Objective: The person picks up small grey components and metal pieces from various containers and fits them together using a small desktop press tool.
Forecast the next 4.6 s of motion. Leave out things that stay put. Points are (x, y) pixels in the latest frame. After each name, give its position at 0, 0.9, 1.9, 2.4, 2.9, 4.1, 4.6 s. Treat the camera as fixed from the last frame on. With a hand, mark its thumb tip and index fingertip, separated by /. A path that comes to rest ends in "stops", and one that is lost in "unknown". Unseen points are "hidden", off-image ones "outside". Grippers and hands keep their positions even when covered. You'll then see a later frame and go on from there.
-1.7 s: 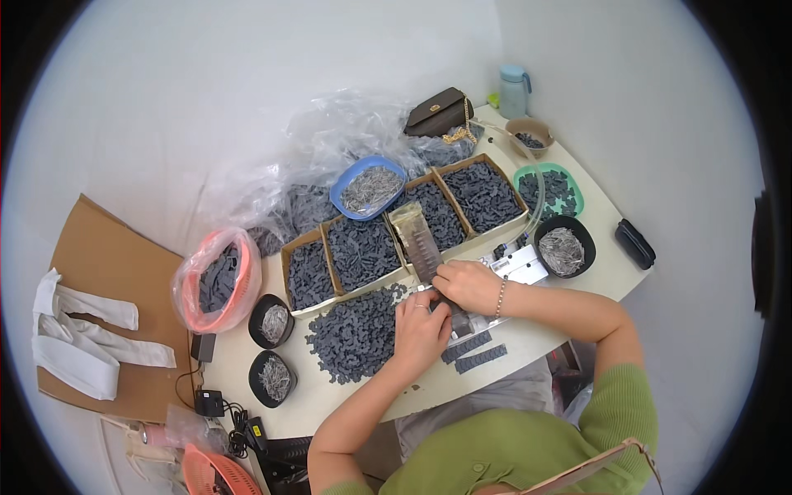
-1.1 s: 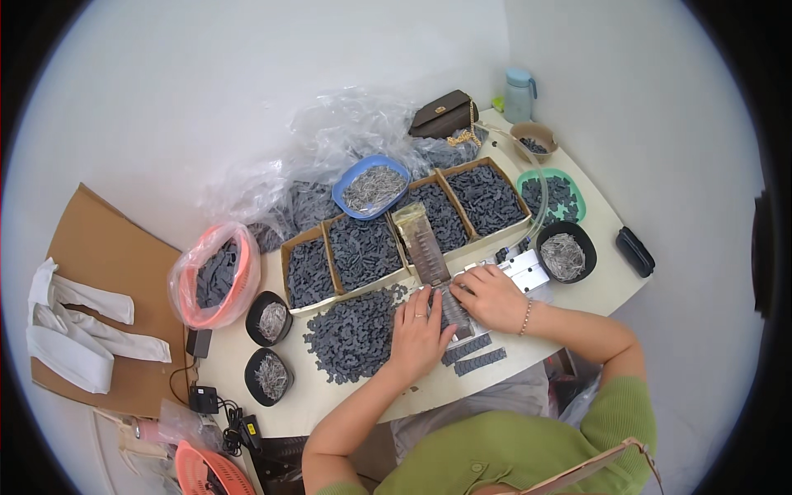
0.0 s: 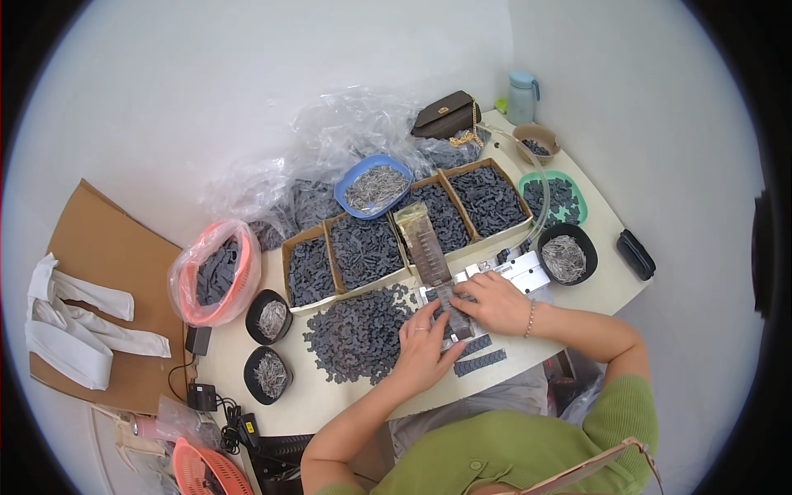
left hand: (460, 346)/(447, 312) (454, 345)/(448, 313) outside/(533, 478) (476, 451)/(489, 435) (436, 335)/(432, 320) (456, 347)/(455, 322) (439, 329)/(426, 299)
right hand: (471, 311)/(456, 301) (451, 304)/(451, 296) (456, 302)/(457, 299) (455, 316)/(444, 310) (450, 318)/(441, 311) (467, 305)/(454, 300) (425, 244)/(419, 213)

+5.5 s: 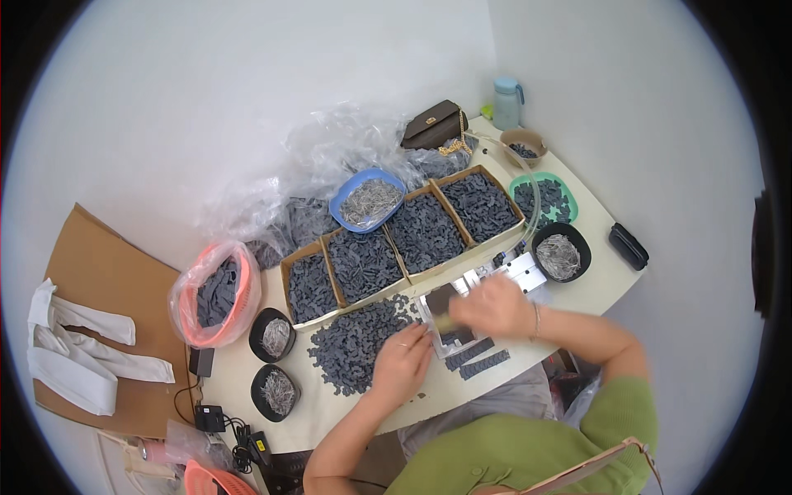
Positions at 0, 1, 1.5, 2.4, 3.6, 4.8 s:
hinged metal press lid with taped handle: (445, 308) (421, 254) stops
left hand: (432, 350)/(429, 334) (274, 272)/(270, 273) (321, 273)/(321, 269) (453, 349)/(448, 343) (416, 304)/(420, 294) (399, 340)/(396, 336)
right hand: (466, 319)/(454, 310) (492, 222)/(486, 217) (478, 247)/(469, 243) (461, 329)/(454, 324) (447, 242)/(440, 240) (426, 327)/(425, 319)

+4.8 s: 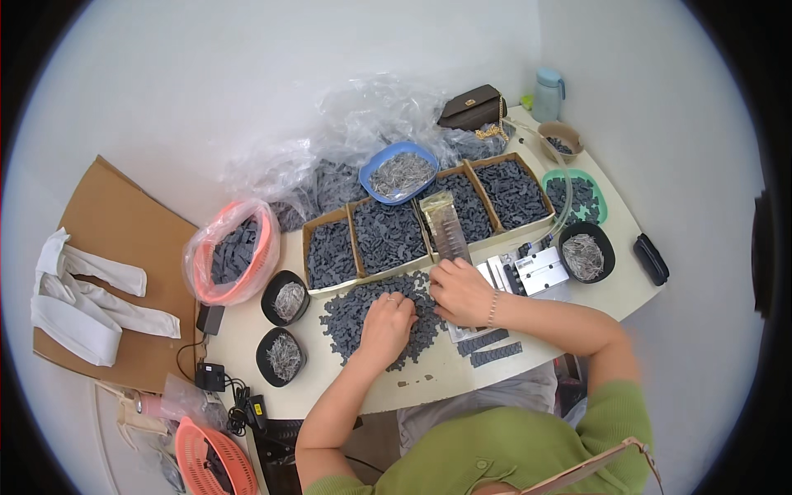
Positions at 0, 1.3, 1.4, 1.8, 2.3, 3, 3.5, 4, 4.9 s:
left hand: (413, 318)/(411, 313) (421, 306)/(423, 300) (420, 301)/(421, 297) (419, 304)/(423, 296) (454, 302)/(454, 291) (430, 292)/(429, 281) (440, 287)/(442, 279) (450, 304)/(458, 286) (282, 347)/(280, 345)
right hand: (441, 308)/(441, 299) (458, 310)/(453, 301) (442, 311)/(439, 300) (456, 291)/(452, 287) (496, 295)/(483, 282) (575, 216)/(574, 206) (535, 231)/(527, 224) (475, 281)/(476, 271) (530, 264)/(520, 250)

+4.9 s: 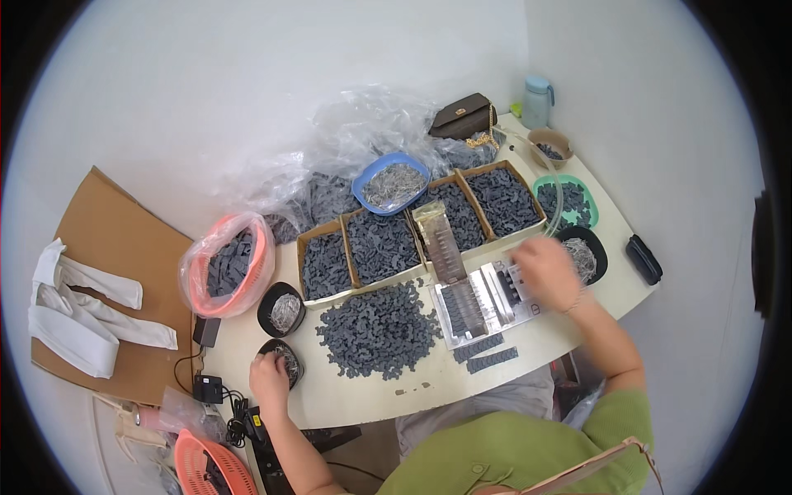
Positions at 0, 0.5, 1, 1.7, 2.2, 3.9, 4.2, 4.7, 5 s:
left hand: (281, 357)/(278, 355) (297, 349)/(293, 347) (468, 328)/(467, 323) (337, 321)/(330, 308) (289, 319)/(286, 318) (471, 345)/(459, 308) (467, 327)/(453, 291) (468, 328)/(457, 291) (474, 337)/(463, 302)
right hand: (525, 270)/(515, 257) (578, 258)/(577, 254) (538, 273)/(536, 268) (496, 334)/(480, 323) (458, 242)/(453, 236) (471, 295)/(470, 289) (476, 301)/(463, 290) stops

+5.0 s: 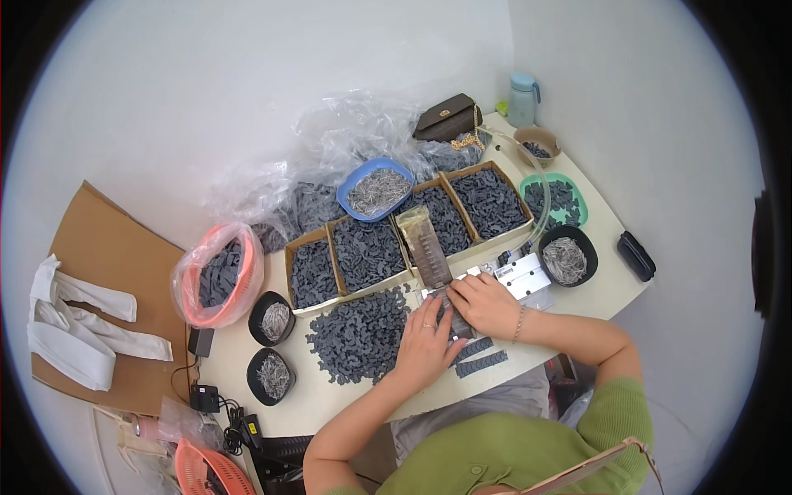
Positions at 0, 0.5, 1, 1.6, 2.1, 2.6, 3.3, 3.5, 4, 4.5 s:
hinged metal press lid with taped handle: (423, 246) (423, 246) (423, 246) (423, 246) (425, 252) (446, 306) (452, 313) (442, 304) (424, 248) (424, 248)
left hand: (461, 341)/(449, 306) (460, 351)/(451, 316) (455, 346)/(437, 306) (458, 336)/(439, 301) (453, 323)/(446, 298) (411, 328)/(414, 315) (409, 341)/(413, 332) (431, 347)/(433, 334) (439, 337)/(439, 331) (373, 285)/(376, 271)
right hand: (464, 310)/(452, 290) (473, 325)/(460, 308) (459, 315)/(460, 306) (405, 187)/(409, 181) (414, 229)/(412, 211) (459, 318)/(450, 308) (472, 363)/(459, 355) (466, 312)/(453, 305) (472, 199)/(465, 193) (488, 210)/(485, 206)

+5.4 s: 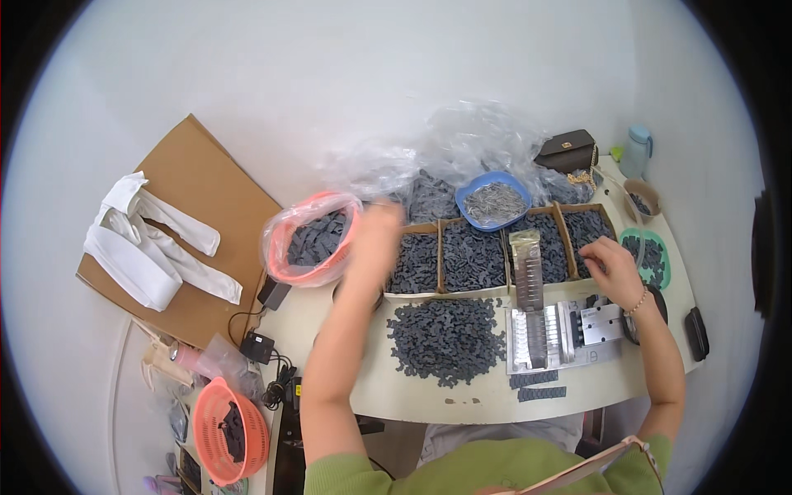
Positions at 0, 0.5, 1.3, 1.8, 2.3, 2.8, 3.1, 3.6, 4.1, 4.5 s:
left hand: (393, 225)/(396, 214) (414, 272)/(410, 268) (519, 365)/(518, 361) (487, 340)/(497, 333) (466, 264)/(471, 261) (509, 369)/(520, 353) (507, 376)/(521, 359) (477, 333)/(480, 328) (513, 346)/(521, 340) (508, 372)/(521, 354)
right hand: (590, 262)/(586, 255) (573, 292)/(568, 286) (530, 351)/(526, 344) (526, 373)/(518, 361) (549, 293)/(548, 290) (542, 284)/(545, 275) (521, 343)/(528, 335) (530, 357)/(522, 343) (537, 320)/(526, 311) (487, 325)/(485, 320)

